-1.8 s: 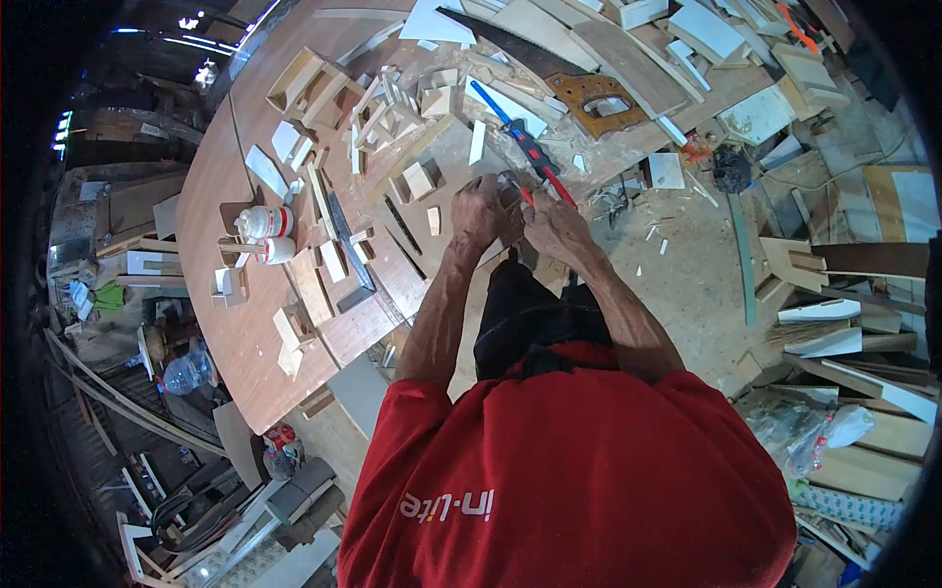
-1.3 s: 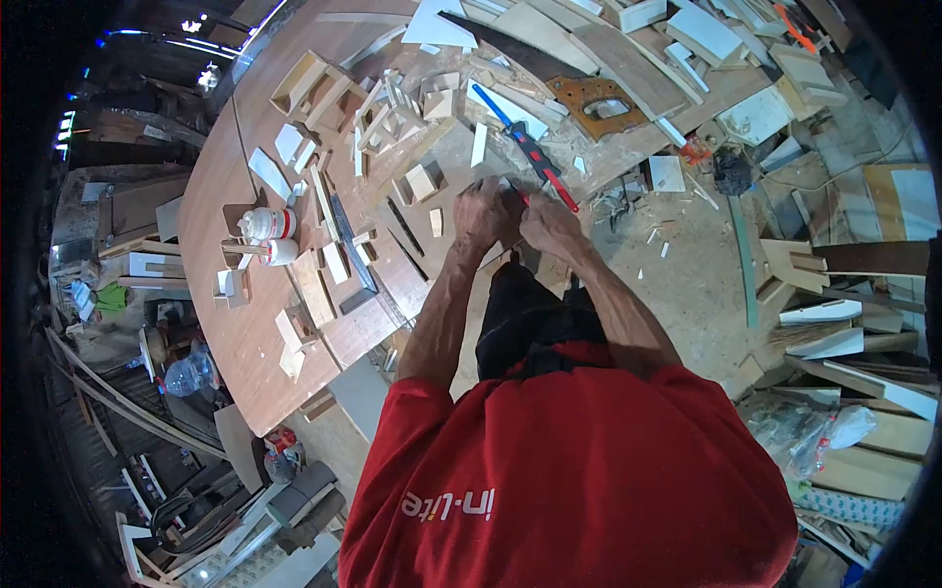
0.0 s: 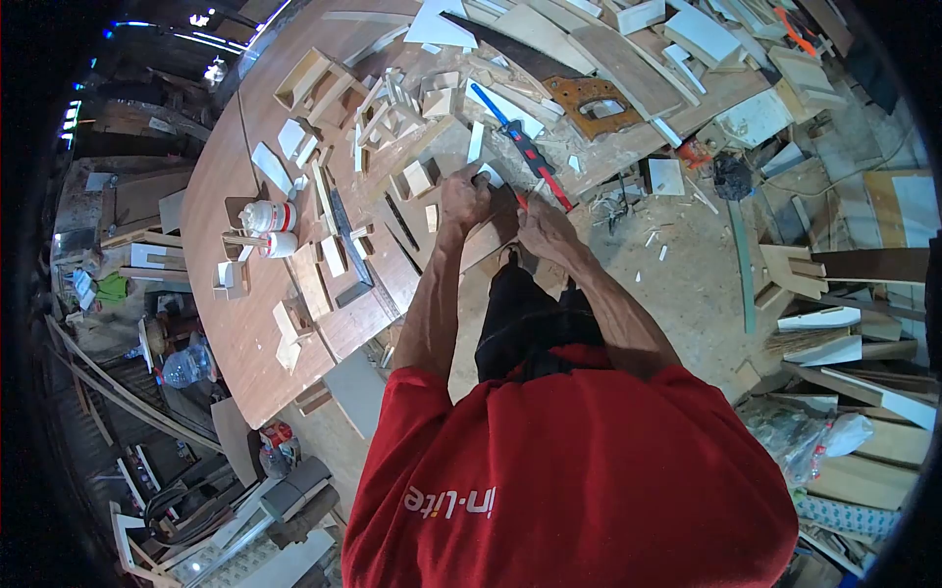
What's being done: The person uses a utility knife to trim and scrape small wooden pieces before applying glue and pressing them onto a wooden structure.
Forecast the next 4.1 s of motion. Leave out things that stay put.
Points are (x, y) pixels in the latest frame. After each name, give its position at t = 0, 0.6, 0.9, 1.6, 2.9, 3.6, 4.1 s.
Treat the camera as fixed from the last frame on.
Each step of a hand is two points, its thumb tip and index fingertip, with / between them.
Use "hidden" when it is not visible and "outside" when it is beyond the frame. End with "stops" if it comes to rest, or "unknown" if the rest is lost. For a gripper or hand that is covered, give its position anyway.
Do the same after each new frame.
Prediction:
red utility knife: (521, 200) (467, 167) (438, 178) hidden (431, 180) (431, 180) hidden
small white-faced wooden piece: (490, 175) (442, 199) (418, 210) (410, 185) stops
small white-faced wooden piece: (431, 218) (431, 218) (431, 218) (431, 218) (431, 218) (429, 187) (428, 164)
left hand: (485, 174)/(483, 163) (437, 200)/(443, 194) (400, 208)/(418, 206) (383, 198)/(388, 191) (401, 202)/(396, 186) stops
right hand: (518, 213)/(529, 209) (473, 174)/(484, 169) (462, 168)/(467, 156) (421, 186)/(421, 177) (422, 191)/(418, 180) (436, 229)/(421, 201) (427, 168)/(427, 161)

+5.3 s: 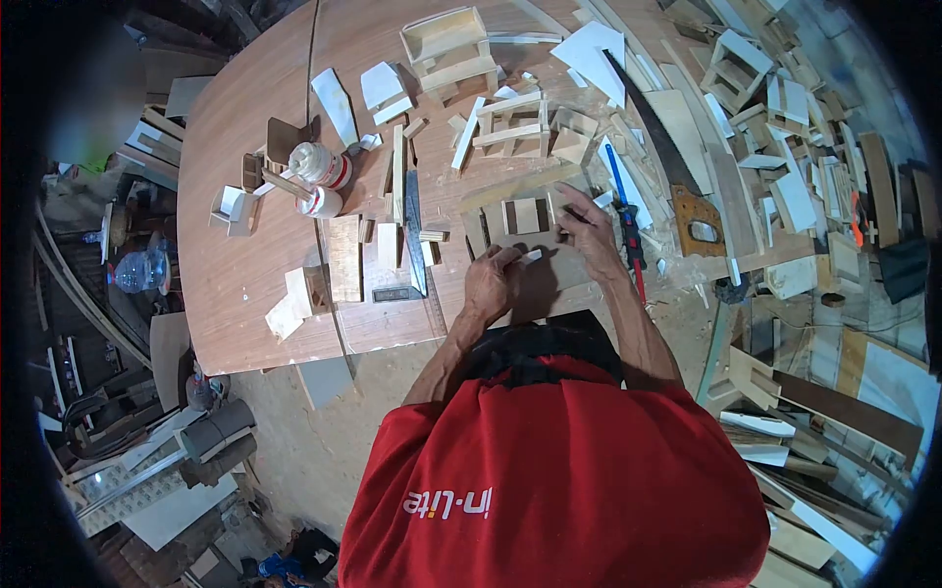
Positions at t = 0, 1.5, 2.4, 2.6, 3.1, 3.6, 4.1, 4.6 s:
small white-faced wooden piece: (530, 256) (350, 266) hidden hidden (338, 203) (396, 199) (470, 212) (533, 224)
wooden glue spreader stick: (302, 157) (293, 162) (294, 165) (286, 162) (378, 114) (512, 164) (561, 198) (606, 222)
left hand: (519, 265)/(522, 255) (342, 267)/(339, 262) (340, 198)/(300, 173) (339, 199)/(299, 173) (332, 202)/(335, 198) (388, 193)/(392, 184) (466, 206)/(469, 191) (524, 215)/(526, 206)
right hand: (556, 216)/(553, 194) (298, 161)/(296, 149) (297, 160)/(298, 155) (288, 152)/(289, 145) (419, 84)/(417, 96) (530, 219)/(521, 215) (572, 252)/(561, 243) (613, 260)/(608, 261)

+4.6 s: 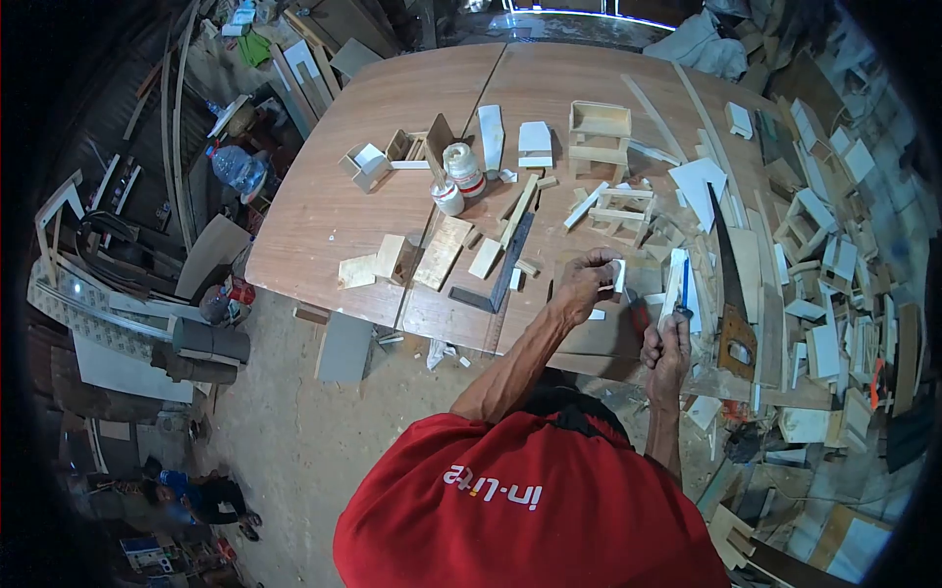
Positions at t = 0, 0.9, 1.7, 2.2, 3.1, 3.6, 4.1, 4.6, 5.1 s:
small white-faced wooden piece: (618, 275) (648, 265) (643, 261) (643, 265) (642, 274) (640, 276) (609, 255) (615, 256) (607, 266)
wooden glue spreader stick: (673, 290) (665, 289) (665, 298) (665, 292) (671, 286) (663, 301) (679, 310) (680, 317) (672, 304)
left hand: (615, 265)/(618, 260) (642, 257)/(649, 250) (638, 250)/(639, 250) (636, 253)/(638, 253) (635, 263)/(638, 264) (633, 264)/(635, 263) (608, 251)/(608, 237) (609, 258)/(616, 241) (605, 263)/(610, 253)
right hand: (669, 319)/(664, 320) (677, 322)/(672, 310) (687, 327)/(685, 313) (672, 318)/(674, 306) (688, 316)/(689, 303) (683, 325)/(683, 314) (687, 337)/(683, 330) (683, 344)/(683, 336) (674, 337)/(671, 326)

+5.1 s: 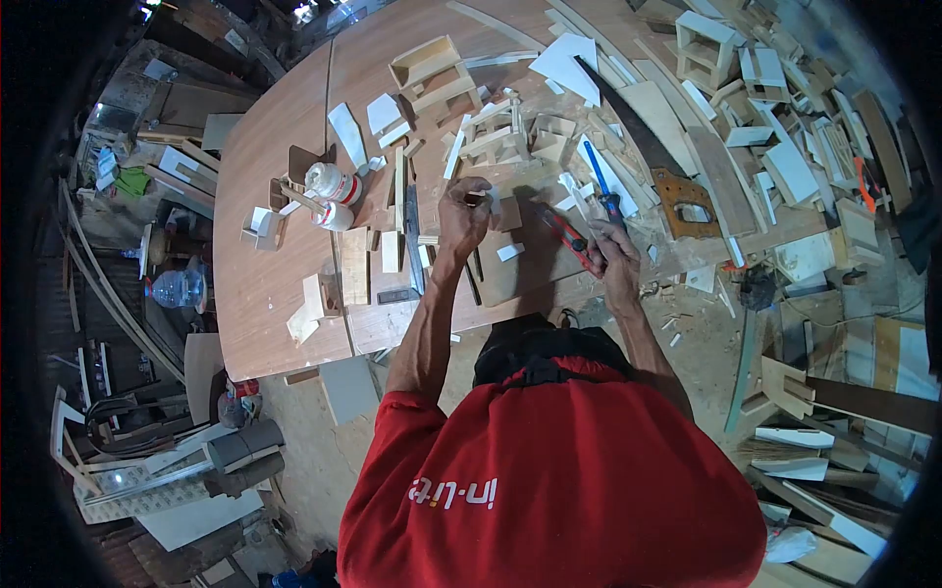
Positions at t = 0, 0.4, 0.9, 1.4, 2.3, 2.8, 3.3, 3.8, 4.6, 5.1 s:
small white-faced wooden piece: (492, 200) (506, 203) (510, 205) (503, 195) (510, 204) stops
wooden glue spreader stick: (580, 203) (545, 168) (533, 162) (517, 158) (521, 171) (524, 171) (522, 171) (521, 173) (560, 182) (532, 202)
left hand: (488, 199)/(488, 187) (502, 200)/(485, 190) (500, 199)/(461, 186) (490, 209)/(481, 191) (496, 214)/(498, 201) (498, 203)/(497, 200) (496, 212)/(482, 195) (497, 213)/(487, 196) (508, 263)/(500, 249) (498, 256)/(482, 228)
right hand: (600, 235)/(591, 226) (533, 227)/(538, 209) (528, 207)/(526, 195) (526, 197)/(521, 186) (529, 211)/(526, 201) (529, 211)/(526, 201) (526, 210)/(523, 200) (527, 212)/(525, 201) (557, 225)/(554, 213) (534, 249)/(534, 233)

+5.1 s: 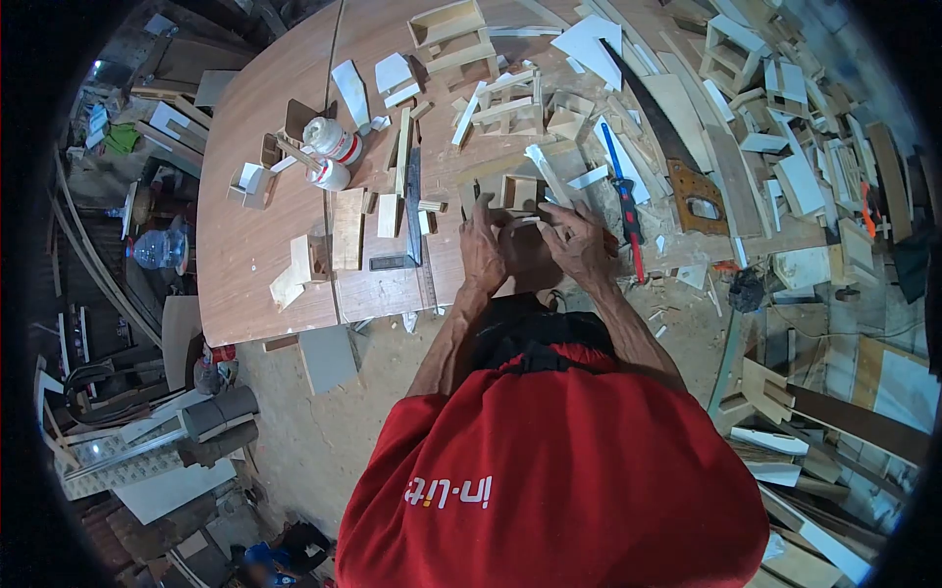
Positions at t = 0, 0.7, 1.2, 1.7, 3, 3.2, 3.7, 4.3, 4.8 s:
small white-faced wooden piece: (524, 220) (515, 209) (515, 208) (515, 209) (519, 209) (519, 208) (524, 204) (463, 221) (412, 245)
wooden glue spreader stick: (549, 176) (532, 171) (530, 171) (529, 173) (534, 171) (532, 171) (545, 170) (483, 155) (311, 121)
left hand: (506, 228)/(493, 197) (506, 220)/(498, 205) (509, 210)/(503, 214) (512, 208)/(506, 214) (506, 216)/(500, 209) (502, 220)/(497, 210) (521, 213)/(522, 208) (458, 226)/(463, 225) (409, 247)/(414, 246)
right hand: (546, 225)/(548, 208) (531, 211)/(532, 202) (533, 213)/(532, 201) (535, 214)/(532, 201) (533, 220)/(534, 200) (534, 218)/(533, 200) (541, 212)/(540, 206) (505, 186)/(503, 156) (320, 117)/(318, 111)

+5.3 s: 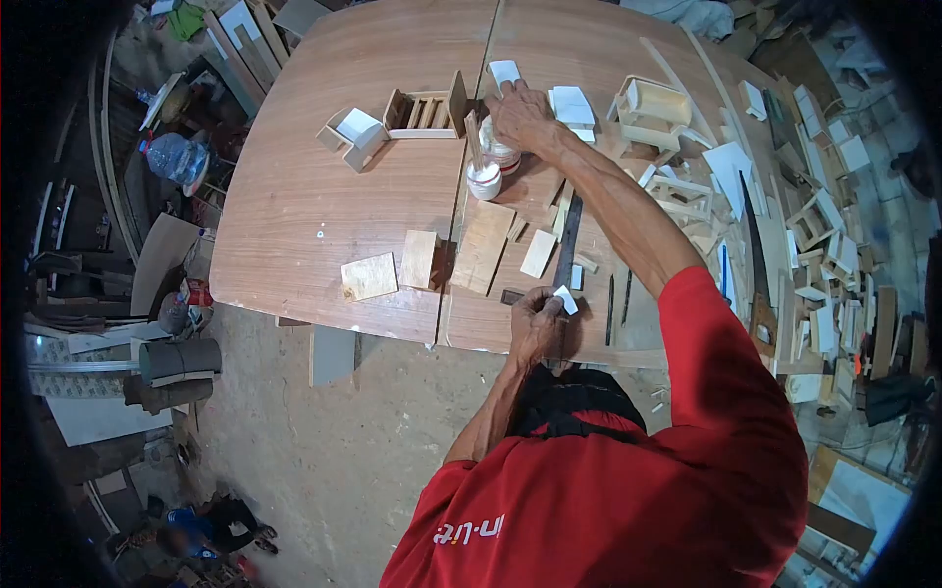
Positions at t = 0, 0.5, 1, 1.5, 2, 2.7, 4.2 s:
red utility knife: (692, 327) (692, 327) (692, 327) (701, 318) (682, 346) (690, 355) (683, 348)
small white-faced wooden piece: (565, 300) (590, 306) (652, 325) (661, 327) (673, 331) (701, 339) (705, 338)
left hand: (558, 297)/(562, 297) (588, 305)/(588, 302) (651, 325)/(647, 317) (654, 332)/(658, 317) (664, 344)/(673, 324) (693, 350)/(704, 334) (694, 352)/(708, 337)
right hand: (496, 119)/(498, 113) (562, 117)/(576, 75) (700, 336)/(711, 326) (710, 344)/(723, 336) (691, 362)/(689, 361) (700, 364)/(702, 363) (686, 367)/(697, 359)

